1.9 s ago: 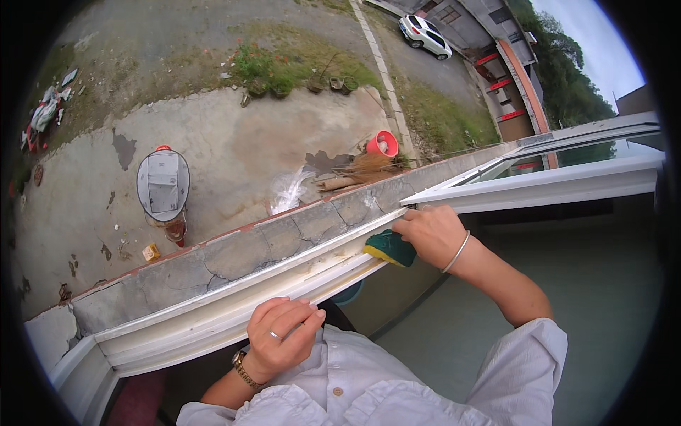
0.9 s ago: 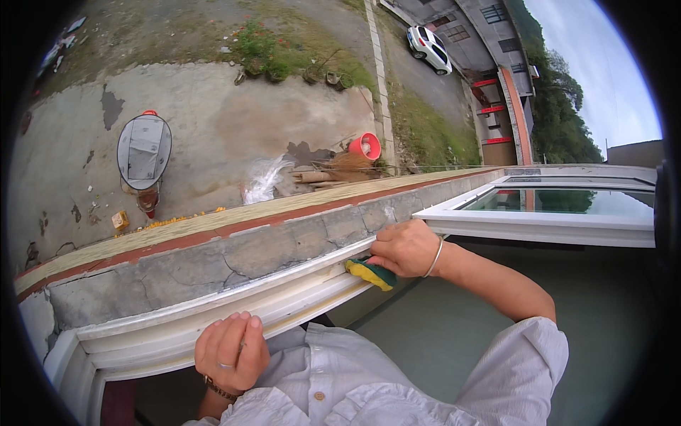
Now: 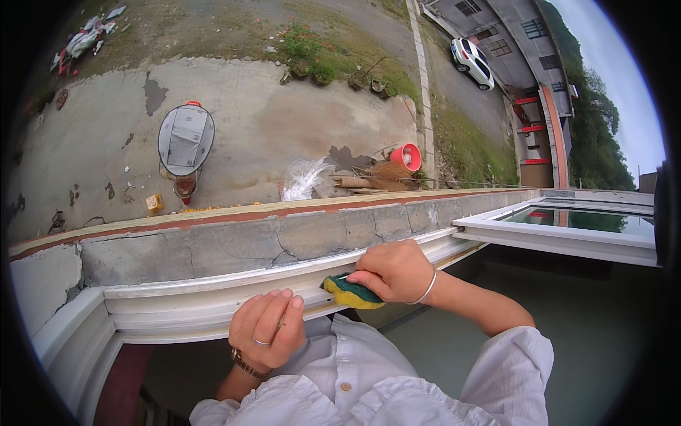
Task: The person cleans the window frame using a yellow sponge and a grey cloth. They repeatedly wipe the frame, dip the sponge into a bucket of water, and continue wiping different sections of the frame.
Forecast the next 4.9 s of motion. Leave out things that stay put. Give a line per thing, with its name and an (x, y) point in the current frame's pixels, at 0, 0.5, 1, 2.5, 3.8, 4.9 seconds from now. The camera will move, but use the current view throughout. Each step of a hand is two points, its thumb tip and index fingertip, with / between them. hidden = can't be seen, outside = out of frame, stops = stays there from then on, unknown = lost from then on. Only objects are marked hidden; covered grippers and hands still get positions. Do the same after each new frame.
yellow and green sponge: (352, 292) (317, 289) (315, 215) (451, 247) (402, 258) (375, 266)
small thin metal tool: hidden (327, 273) (359, 168) (485, 276) (464, 289) (335, 298)
left hand: (289, 304)/(299, 301) (341, 319)/(301, 281) (286, 246)/(296, 210) (448, 258)/(453, 246) (398, 275)/(402, 262) (340, 274)/(331, 268)
right hand: (355, 279)/(367, 275) (338, 274)/(336, 278) (364, 191)/(368, 187) (485, 281)/(483, 276) (465, 295)/(459, 286) (334, 299)/(333, 297)

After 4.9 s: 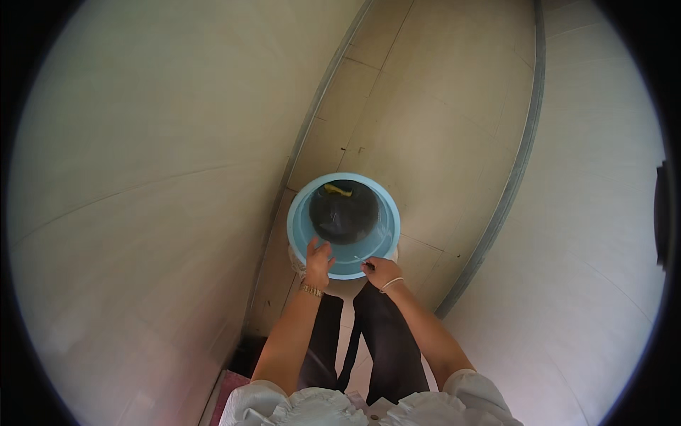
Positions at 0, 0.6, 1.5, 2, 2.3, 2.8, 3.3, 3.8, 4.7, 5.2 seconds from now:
small thin metal tool: (366, 264) (332, 238) (359, 214) (354, 269) (383, 218) (342, 226) (385, 243) (352, 222) (369, 228) (351, 231)
grey cloth: (343, 220) (343, 220) (348, 221) (324, 247) (338, 254) (335, 263) (346, 259) (344, 253) (350, 268) (347, 263)
left hand: (327, 243)/(318, 239) (318, 235)/(322, 235) (325, 228)/(313, 228) (320, 240)/(324, 235) (315, 262)/(328, 253) (326, 258)/(335, 260) (331, 255)/(339, 258) (349, 259)/(348, 249) (338, 263)/(363, 266) (363, 273)/(357, 260)
right hand: (364, 268)/(365, 264) (329, 243)/(332, 239) (356, 220)/(360, 217) (322, 280)/(330, 272) (372, 215)/(368, 215) (342, 231)/(343, 229) (376, 235)/(362, 229) (335, 232)/(339, 228) (357, 234)/(343, 228) (342, 236)/(335, 235)

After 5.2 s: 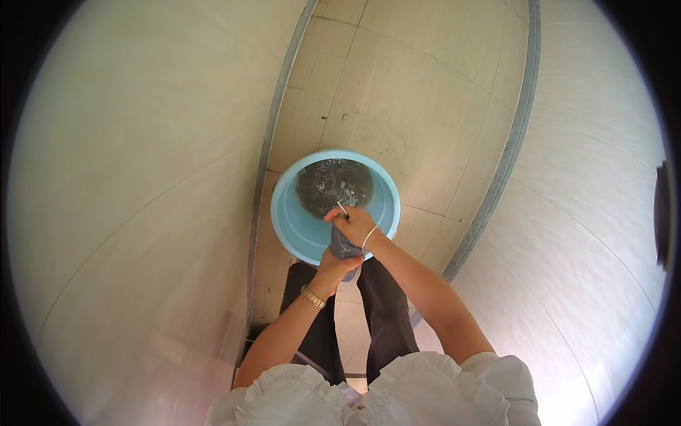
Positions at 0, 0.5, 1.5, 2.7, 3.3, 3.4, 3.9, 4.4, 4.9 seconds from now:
grey cloth: (345, 246) (342, 242) hidden hidden hidden hidden hidden hidden outside
left hand: (364, 257)/(355, 241) (362, 248)/(337, 238) outside outside unknown

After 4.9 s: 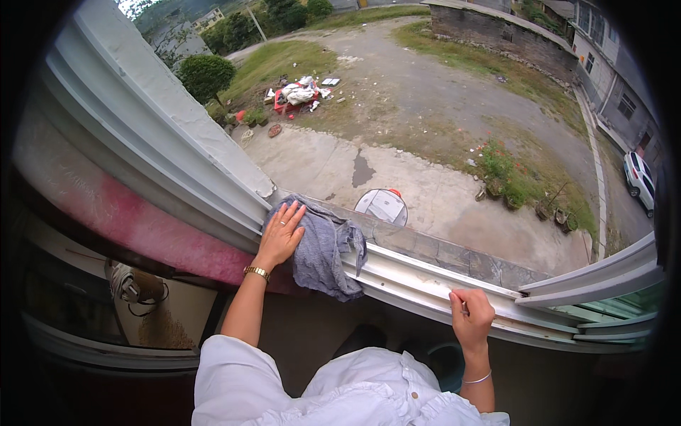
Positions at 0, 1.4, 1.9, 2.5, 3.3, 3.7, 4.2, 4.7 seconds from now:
small thin metal tool: (454, 293) hidden (388, 268) hidden hidden hidden hidden hidden
grey cloth: (322, 250) (421, 294) (357, 268) (342, 265) (286, 248) (285, 254) (318, 256) (298, 245)
left hand: (303, 229)/(305, 208) (403, 289)/(401, 270) (327, 265)/(314, 248) (314, 263)/(310, 255) (270, 250)/(260, 242) (271, 248)/(264, 240) (300, 256)/(294, 247) (289, 245)/(284, 237)
right hand: (454, 293)/(457, 294) (521, 350)/(522, 350) (408, 296)/(395, 275) (357, 262)/(351, 253) (269, 238)/(272, 231) (273, 232)/(274, 227) (302, 236)/(303, 231) (293, 224)/(286, 217)

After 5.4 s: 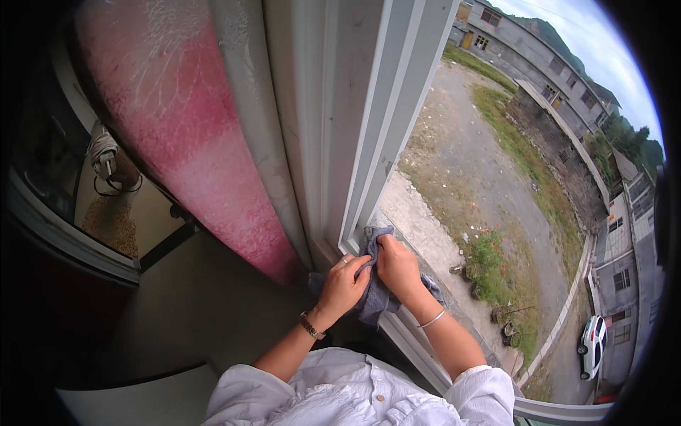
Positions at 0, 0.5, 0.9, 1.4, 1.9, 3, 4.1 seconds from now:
grey cloth: (372, 282) (362, 278) (363, 269) (353, 277) (359, 284) (367, 277) (353, 278)
left hand: (368, 269)/(368, 258) (352, 263)/(351, 248) (352, 264)/(352, 249) (341, 277)/(341, 263) (344, 287)/(344, 274) (337, 299)/(338, 282) (326, 316)/(333, 300)
right hand: (380, 250)/(381, 242) (361, 247)/(363, 241) (367, 244)/(370, 238) (352, 255)/(353, 246) (357, 261)/(359, 253) (351, 267)/(353, 260) (356, 278)/(358, 272)

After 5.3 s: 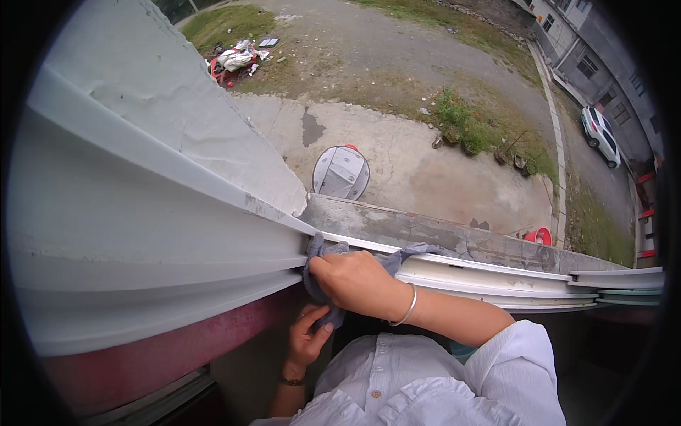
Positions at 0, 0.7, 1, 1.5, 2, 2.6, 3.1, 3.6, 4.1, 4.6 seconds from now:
small thin metal tool: hidden hidden hidden hidden hidden hidden hidden (556, 314) (564, 321) (549, 292)
grey cloth: (335, 277) (499, 306) (554, 306) (493, 309) (373, 296) (349, 284) (538, 306) (378, 320) (427, 274) (501, 281)
left hand: (329, 325)/(327, 306) (467, 351)/(487, 331) (521, 342)/(542, 326) (439, 347)/(460, 336) (331, 339)/(346, 333) (353, 328)/(342, 315) (516, 332)/(515, 326) (311, 362)/(319, 310) (456, 294)/(445, 285) (519, 307)/(519, 294)
right hand: (323, 282)/(324, 273) (515, 305)/(515, 301) (561, 303)/(561, 297) (515, 299)/(516, 296) (407, 294)/(403, 288) (373, 295)/(369, 288) (550, 307)/(552, 304) (559, 323)/(558, 318) (562, 330)/(562, 325) (550, 305)/(552, 300)

